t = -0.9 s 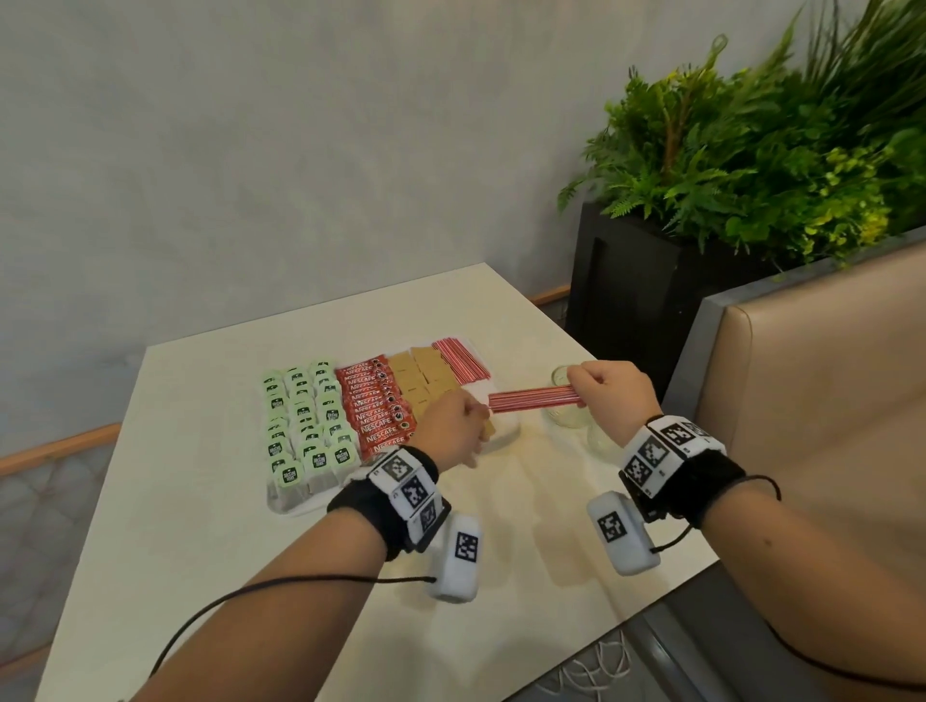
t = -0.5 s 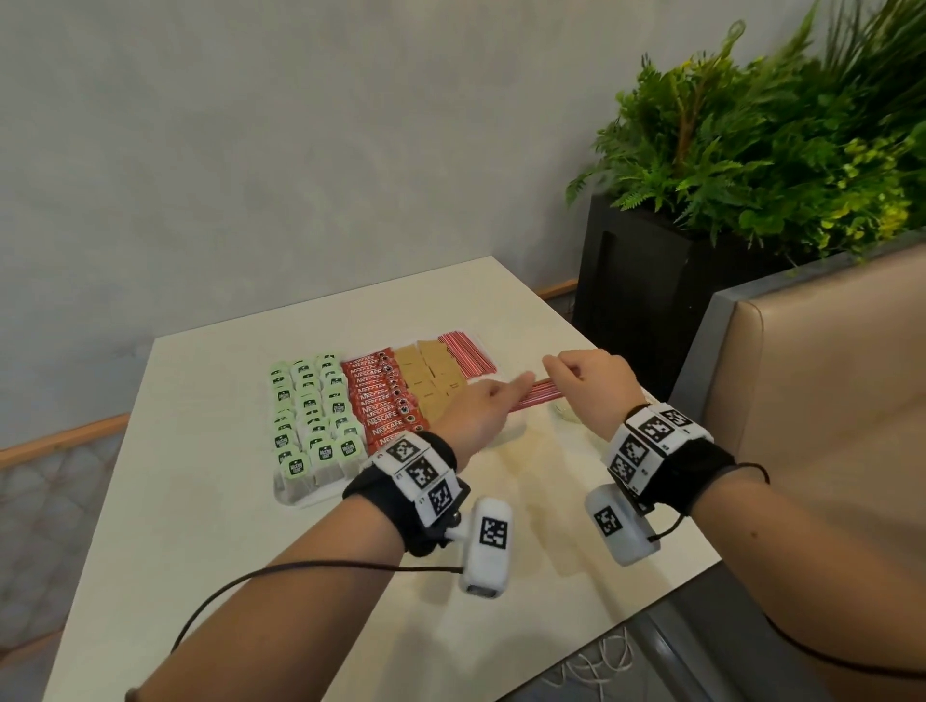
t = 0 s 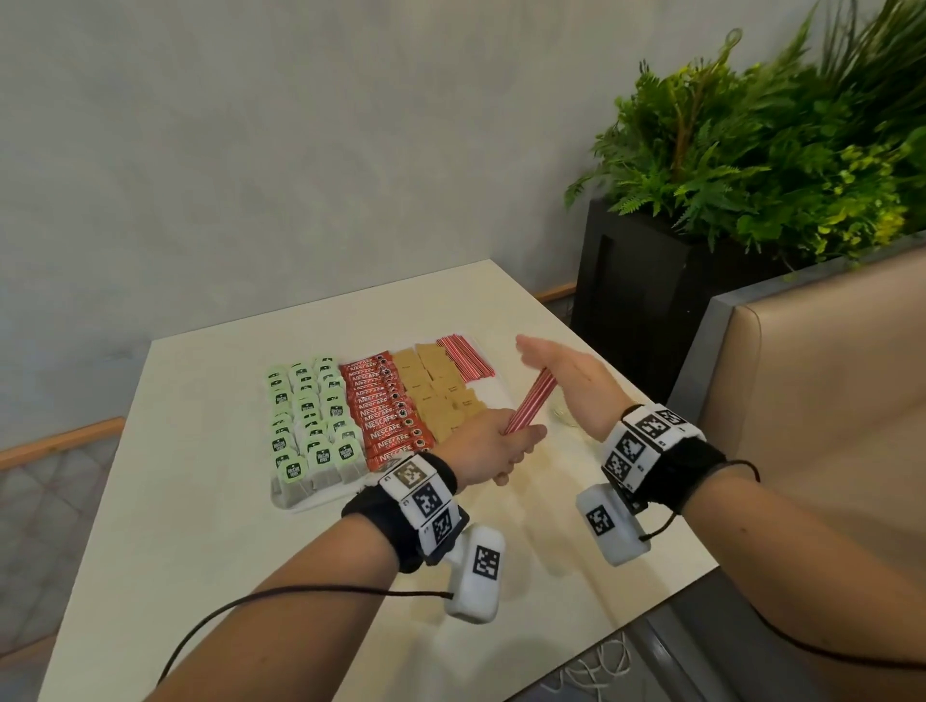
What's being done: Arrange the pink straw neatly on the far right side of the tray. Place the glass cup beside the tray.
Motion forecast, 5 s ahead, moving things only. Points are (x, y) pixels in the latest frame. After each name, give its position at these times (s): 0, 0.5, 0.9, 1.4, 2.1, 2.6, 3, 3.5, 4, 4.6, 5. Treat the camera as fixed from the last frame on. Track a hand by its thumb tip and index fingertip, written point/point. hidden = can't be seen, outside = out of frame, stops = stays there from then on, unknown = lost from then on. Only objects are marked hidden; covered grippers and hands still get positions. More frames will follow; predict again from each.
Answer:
bunch of pink striped straws: (531, 401) (514, 396) (480, 356) (497, 369) (503, 409) (500, 409) (500, 409) (501, 412) (506, 412) (503, 411) (471, 379)
left hand: (545, 427)/(524, 447) (527, 416)/(513, 436) (490, 378)/(492, 396) (491, 416)/(485, 378) (499, 412)/(473, 371) (506, 409)/(482, 365) (504, 418)/(473, 371) (503, 405)/(476, 365) (509, 415)/(469, 367) (501, 415)/(456, 363) (443, 469)/(369, 381)
right hand: (540, 342)/(516, 340) (514, 340)/(509, 325) (461, 355)/(461, 366) (483, 347)/(493, 356) (485, 381)/(487, 352) (496, 408)/(483, 375) (503, 408)/(489, 374) (505, 399)/(496, 367) (502, 390)/(483, 361) (499, 389)/(487, 356) (455, 463)/(474, 354)

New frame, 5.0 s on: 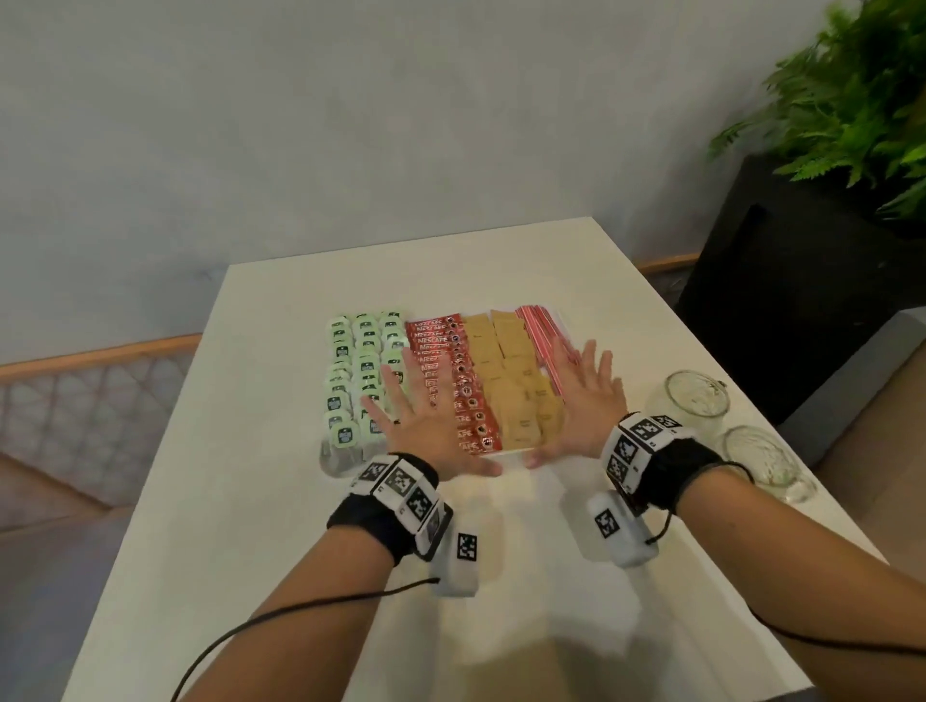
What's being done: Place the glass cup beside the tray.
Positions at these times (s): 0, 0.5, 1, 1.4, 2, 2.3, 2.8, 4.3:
white tray of sachets and tea bags: (449, 384) (447, 379) (434, 350) stops
clear glass cup: (690, 402) (690, 402) (690, 402) (690, 402) (690, 402) (689, 402) (627, 350) (582, 290)
clear glass cup: (754, 460) (754, 460) (754, 460) (754, 460) (754, 460) (662, 466) (518, 355) (616, 356)
left hand: (506, 469)/(437, 354) (431, 460)/(347, 378) (416, 419)/(345, 346) (466, 425)/(397, 340) (736, 575)/(674, 448) (702, 512)/(660, 431) (548, 372)/(513, 320) (626, 374)/(599, 315)
right hand: (520, 466)/(563, 339) (502, 447)/(565, 326) (480, 402)/(544, 292) (533, 421)/(590, 306) (700, 460)/(754, 437) (695, 428)/(729, 374) (618, 354)/(653, 309) (627, 319)/(612, 322)

